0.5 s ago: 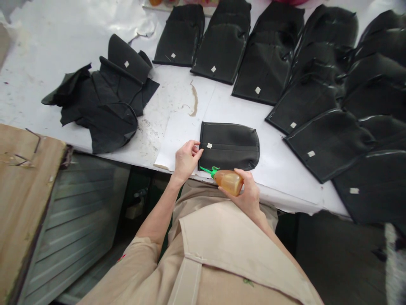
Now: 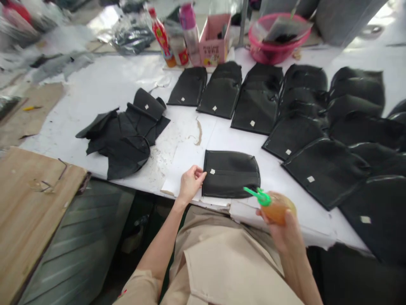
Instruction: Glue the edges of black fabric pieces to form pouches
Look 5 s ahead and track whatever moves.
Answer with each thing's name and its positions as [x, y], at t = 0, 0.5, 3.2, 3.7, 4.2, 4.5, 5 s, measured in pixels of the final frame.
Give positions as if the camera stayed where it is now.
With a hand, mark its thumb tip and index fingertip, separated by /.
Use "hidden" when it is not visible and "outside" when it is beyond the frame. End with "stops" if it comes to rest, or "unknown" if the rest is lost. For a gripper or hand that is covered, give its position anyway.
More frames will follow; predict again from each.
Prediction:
glue squeeze bottle with green nozzle: [277, 208] [337, 203] hidden hidden [300, 196] [301, 199] [302, 199]
black fabric pouch piece: [231, 174] [224, 172] [217, 105] stops
black fabric pouch piece: [127, 158] [127, 158] [121, 161] [190, 167] [216, 174] [213, 173] [236, 191]
left hand: [205, 173]/[203, 174] [199, 163]/[193, 168] [159, 142]/[154, 138] [207, 182]/[209, 179] [230, 196]/[225, 178] [224, 188]/[224, 188] [208, 175]/[208, 177]
right hand: [288, 208]/[273, 195] [363, 209]/[325, 189] unknown

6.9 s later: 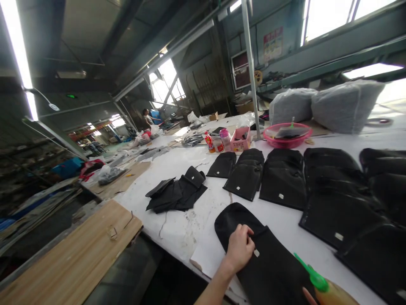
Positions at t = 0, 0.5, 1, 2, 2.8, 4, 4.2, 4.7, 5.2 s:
glue squeeze bottle with green nozzle: hidden hidden outside [324, 281] [316, 284] [361, 285] [354, 277] [341, 265] [339, 263]
black fabric pouch piece: [263, 258] [282, 278] [274, 265] [269, 258] stops
left hand: [248, 241]/[253, 237] [271, 260]/[271, 252] [273, 239]/[271, 230] [250, 266]/[239, 246] [261, 285]/[259, 273] [283, 253]/[288, 250] [289, 257]/[290, 242] stops

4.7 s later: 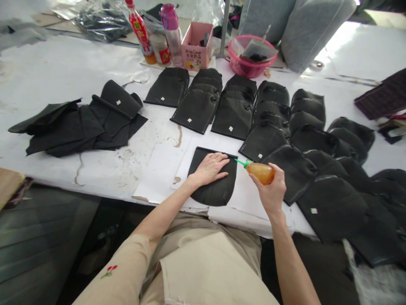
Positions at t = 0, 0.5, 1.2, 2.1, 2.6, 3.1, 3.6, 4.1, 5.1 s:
glue squeeze bottle with green nozzle: [261, 173] [260, 172] [261, 175] [262, 197] [264, 209] [261, 217] [259, 223] [257, 228] [287, 229]
left hand: [227, 173]/[230, 162] [227, 173]/[229, 162] [227, 173]/[229, 162] [227, 173]/[230, 161] [227, 173]/[230, 161] [228, 178]/[230, 163] [221, 191]/[228, 172] [220, 191]/[228, 172] [231, 181]/[229, 164]
right hand: [251, 173]/[267, 163] [250, 173]/[267, 163] [251, 174]/[267, 166] [252, 198]/[270, 188] [254, 209]/[271, 199] [252, 218]/[269, 208] [250, 224]/[266, 213] [248, 230]/[263, 218] [287, 230]/[287, 220]

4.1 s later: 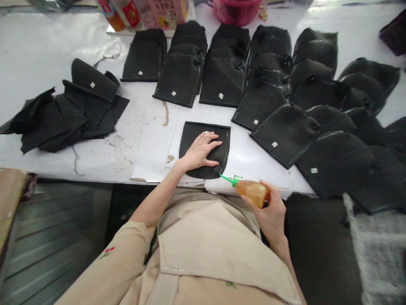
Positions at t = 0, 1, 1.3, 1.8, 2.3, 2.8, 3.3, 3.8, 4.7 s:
glue squeeze bottle with green nozzle: [252, 192] [282, 189] [266, 189] [262, 189] [262, 190] [258, 192] [255, 191] [249, 193] [243, 193]
black fabric pouch piece: [205, 150] [209, 147] stops
left hand: [216, 164]/[222, 144] [226, 153]/[222, 135] [226, 152]/[221, 135] [229, 158]/[223, 137] [229, 158]/[222, 137] [229, 158]/[223, 137] [230, 156]/[222, 135] [222, 161]/[222, 139] [213, 169]/[218, 144]
right hand: [243, 195]/[259, 182] [283, 190]/[284, 182] [256, 189]/[275, 181] [250, 190]/[272, 183] [250, 190]/[272, 183] [246, 193]/[267, 184] [245, 192]/[265, 183] [239, 196]/[259, 185] [234, 196]/[253, 184]

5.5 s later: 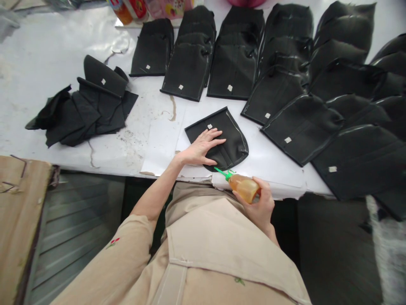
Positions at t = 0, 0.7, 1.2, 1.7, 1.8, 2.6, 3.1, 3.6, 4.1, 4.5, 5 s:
glue squeeze bottle with green nozzle: [244, 187] [260, 188] [274, 192] [287, 194] [279, 194] [269, 191] [262, 192] [253, 191] [243, 187] [234, 183] [223, 180]
left hand: [216, 165]/[226, 142] [216, 163]/[227, 142] [221, 163]/[228, 140] [238, 156]/[224, 143] [238, 156]/[224, 143] [233, 157]/[221, 143] [232, 158]/[222, 143] [232, 159]/[222, 143] [224, 150]/[219, 141] [191, 147]/[191, 142] [192, 149]/[192, 145]
right hand: [234, 191]/[252, 178] [250, 191]/[268, 179] [283, 191]/[269, 181] [278, 192]/[299, 188] [269, 194]/[293, 188] [255, 190]/[281, 184] [249, 193]/[274, 185] [241, 193]/[263, 182] [232, 191]/[251, 178] [225, 188]/[241, 174] [215, 185]/[228, 170]

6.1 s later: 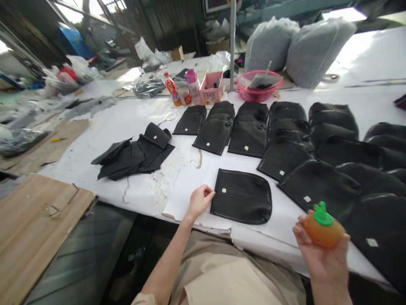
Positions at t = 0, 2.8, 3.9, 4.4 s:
black fabric pouch piece: [241, 197] [183, 129] stops
curled black fabric piece with sticker: [157, 136] [157, 136] [141, 139] [137, 138]
left hand: [213, 192]/[212, 195] [174, 136]/[173, 136] [151, 150]/[149, 150] [127, 140]/[129, 140]

